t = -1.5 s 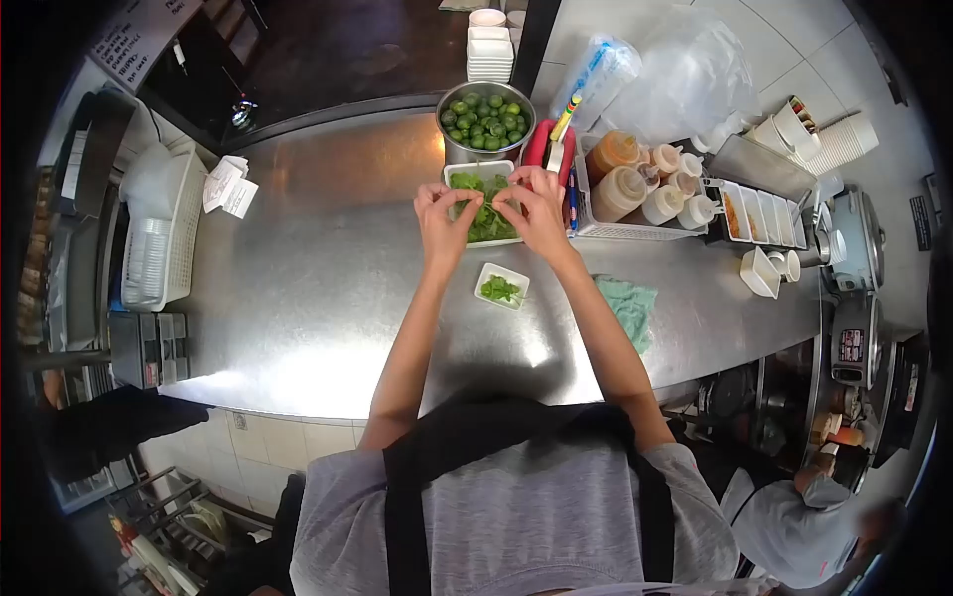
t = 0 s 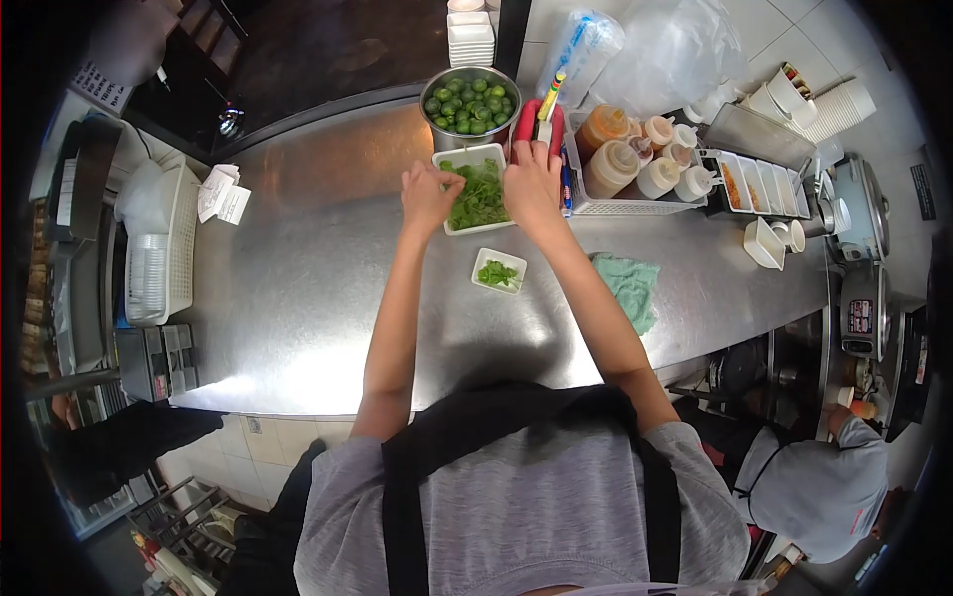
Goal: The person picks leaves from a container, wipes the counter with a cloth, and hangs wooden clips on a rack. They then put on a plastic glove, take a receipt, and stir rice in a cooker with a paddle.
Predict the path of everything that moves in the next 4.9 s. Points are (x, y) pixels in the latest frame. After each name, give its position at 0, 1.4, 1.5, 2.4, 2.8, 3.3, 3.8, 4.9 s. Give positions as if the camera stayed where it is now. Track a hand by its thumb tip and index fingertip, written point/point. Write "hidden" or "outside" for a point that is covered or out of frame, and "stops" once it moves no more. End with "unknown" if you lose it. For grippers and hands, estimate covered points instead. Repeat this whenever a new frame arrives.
small bunch of green herb sprigs: hidden (458, 143) (452, 137) (429, 166) (429, 164) (446, 159) (432, 186) (425, 176)
left hand: (458, 187)/(457, 181) (452, 173)/(454, 173) (444, 169)/(445, 170) (429, 196)/(425, 192) (434, 191)/(429, 188) (457, 181)/(448, 177) (436, 208)/(431, 205) (436, 200)/(434, 197)
right hand: (510, 180)/(512, 179) (499, 188)/(496, 180) (505, 185)/(501, 177) (465, 173)/(466, 170) (490, 145)/(490, 142) (458, 169)/(460, 167) (458, 193)/(459, 190) (445, 202)/(452, 196)

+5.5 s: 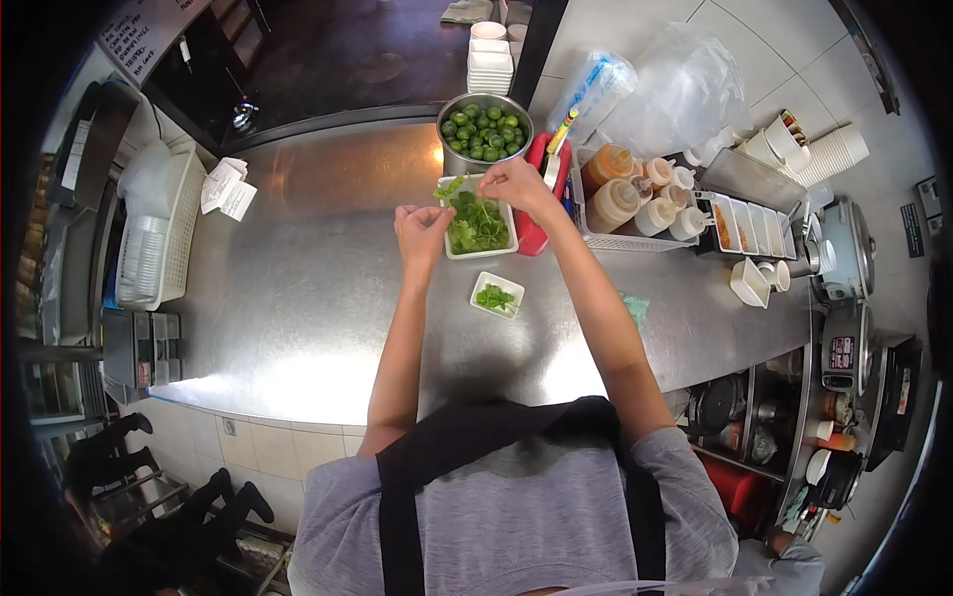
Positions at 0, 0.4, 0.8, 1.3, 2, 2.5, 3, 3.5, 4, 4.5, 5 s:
small bunch of green herb sprigs: (448, 192) (464, 183) (440, 204) (436, 206) (469, 186) hidden hidden hidden hidden hidden hidden
left hand: (450, 213)/(444, 213) (471, 203)/(460, 198) (451, 226)/(443, 224) (444, 226)/(437, 224) (481, 189)/(475, 182) (468, 200)/(466, 196) (478, 209)/(475, 208) (485, 247)/(493, 234) (459, 216)/(466, 208) (460, 209)/(473, 200) (478, 210)/(476, 208)
right hand: (482, 193)/(482, 190) (473, 195)/(474, 194) (460, 202)/(455, 195) (469, 191)/(466, 191) (496, 179)/(495, 175) (497, 175)/(492, 172) (520, 172)/(515, 168) (517, 190)/(514, 184) (506, 221)/(499, 218) (497, 199)/(495, 201) (501, 187)/(498, 189)

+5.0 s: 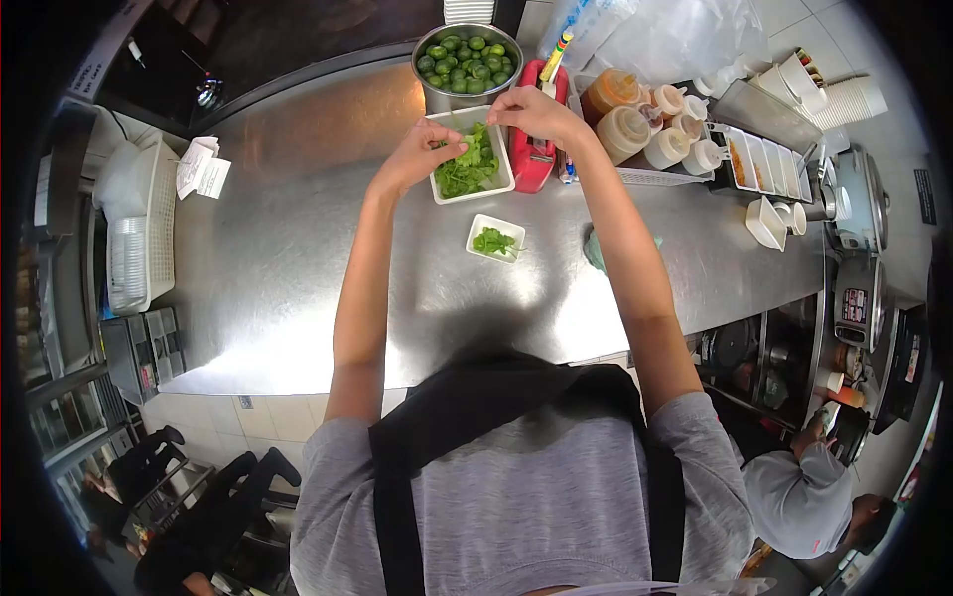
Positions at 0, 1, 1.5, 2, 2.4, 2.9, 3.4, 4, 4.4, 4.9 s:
left hand: (465, 148)/(463, 146) (420, 156)/(436, 151) (425, 155)/(436, 143) (454, 151)/(447, 132) (449, 145)/(444, 136) (454, 160)/(455, 152) (455, 158)/(459, 152) (440, 146)/(439, 138) stops
right hand: (490, 120)/(486, 123) (463, 176)/(460, 182) (456, 142)/(454, 139) (476, 107)/(473, 108) (495, 105)/(490, 100) (502, 118)/(488, 116) (485, 145)/(486, 141) (481, 158)/(474, 164) (463, 177)/(454, 184) (464, 166)/(457, 162)

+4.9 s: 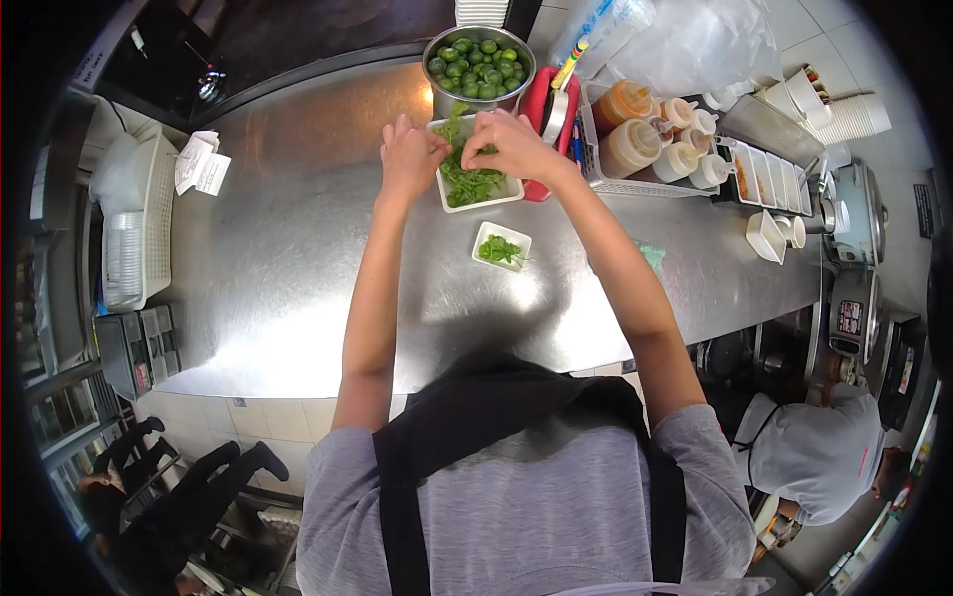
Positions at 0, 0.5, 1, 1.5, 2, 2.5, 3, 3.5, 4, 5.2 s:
large white container of herbs: (476, 162) (476, 162) (476, 162) (476, 162) (476, 162) (476, 162) (476, 162) (476, 162) (461, 173) outside
green cleaning cloth: (649, 259) (649, 259) (649, 259) (649, 259) (649, 259) (649, 259) (649, 259) (649, 259) (649, 259) (631, 243)
leafy green herb sprig: hidden hidden (483, 116) (477, 106) (481, 105) (478, 137) (484, 148) (496, 244) hidden hidden
left hand: (446, 151)/(441, 146) (442, 152)/(440, 145) (455, 149)/(461, 143) (480, 150)/(469, 140) (453, 144)/(454, 140) (457, 148)/(456, 141) (455, 155)/(455, 141) (442, 183)/(420, 170) (427, 200)/(431, 198) outside
right hand: (474, 173)/(467, 169) (465, 182)/(465, 174) (495, 115)/(493, 112) (479, 103)/(480, 101) (495, 101)/(489, 89) (475, 145)/(482, 142) (487, 138)/(487, 137) (501, 234)/(501, 226) (624, 237)/(630, 220) (629, 268)/(644, 250)

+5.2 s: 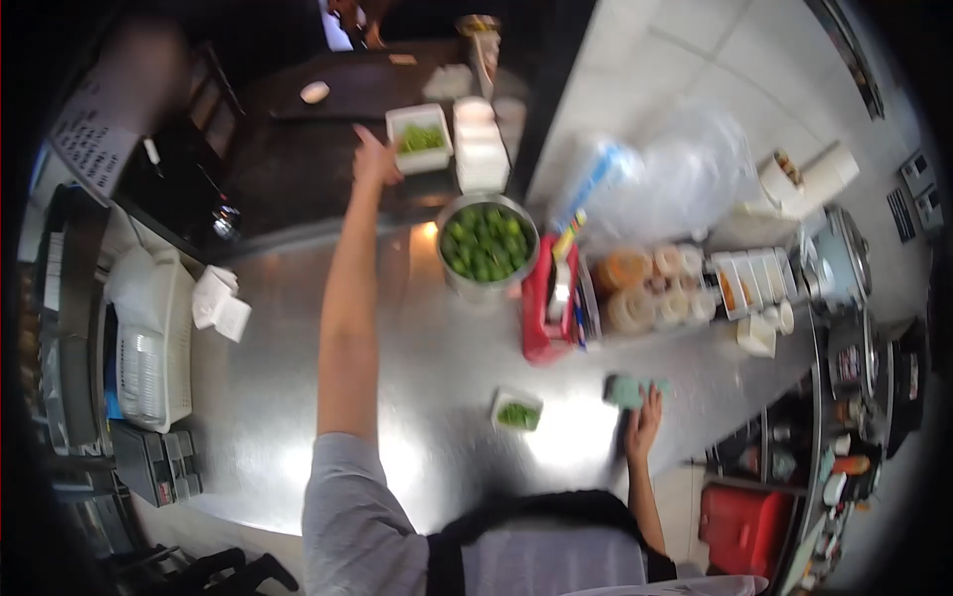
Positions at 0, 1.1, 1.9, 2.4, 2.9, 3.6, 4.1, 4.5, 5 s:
small white square dish of leaves: (517, 411) (463, 423) (503, 326) (498, 331) stops
green cleaning cloth: (631, 393) (572, 443) (660, 418) (541, 446) (665, 405) (665, 405) (665, 405) (667, 407) (689, 405)
left hand: (405, 137)/(359, 132) (460, 449)/(455, 401) (523, 352)/(482, 316) (552, 457)/(541, 429) (604, 508)/(615, 476) (854, 490)/(880, 471) (850, 497)/(878, 470) (846, 503)/(872, 464) (826, 372)/(795, 316)
right hand: (631, 407)/(644, 388) (524, 443)/(535, 413) (637, 441)/(647, 416) (553, 452)/(538, 434) (724, 373)/(733, 371) (751, 337)/(759, 337) (748, 334)/(752, 330) (669, 410)/(676, 385) (723, 394)/(715, 367)

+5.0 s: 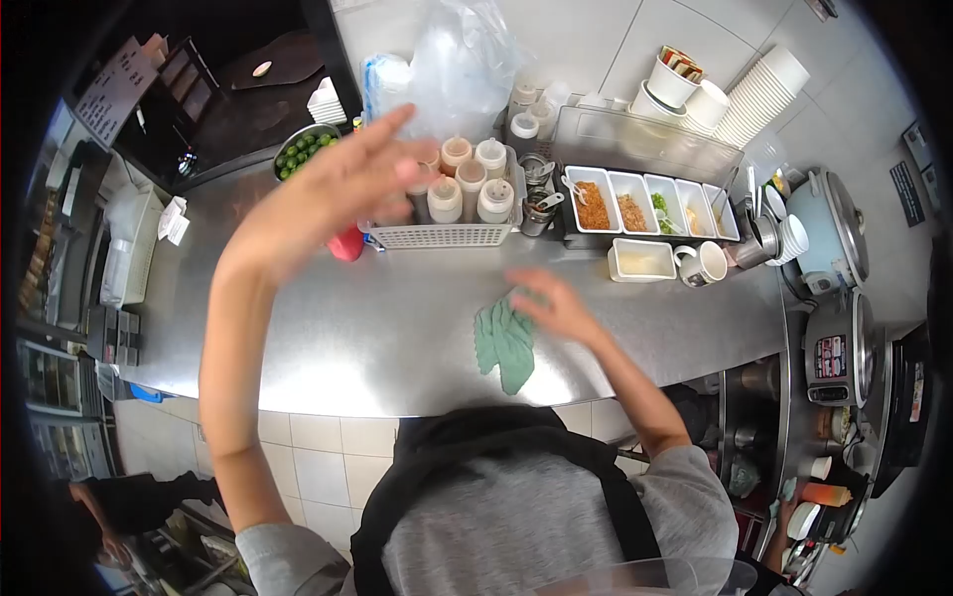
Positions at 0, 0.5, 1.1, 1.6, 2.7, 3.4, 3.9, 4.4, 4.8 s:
green cleaning cloth: (505, 340) (505, 340) (505, 340) (448, 331) (289, 353) (290, 348) (293, 347) (356, 338) (328, 317)
large clear plastic bag: (460, 72) (441, 80) stops
left hand: (419, 160)/(409, 113) (424, 140)/(421, 135) (421, 183)/(417, 179) (445, 339)/(482, 321) outside outside (310, 591)/(323, 587) (307, 566)/(319, 567) (240, 486)/(251, 490)
right hand: (514, 306)/(508, 270) (445, 121)/(467, 81) (509, 152)/(509, 156) (461, 321)/(445, 303) (276, 360)/(279, 337) (278, 349)/(276, 326) (278, 349)/(276, 328) (352, 358)/(339, 329) (302, 310)/(327, 285)

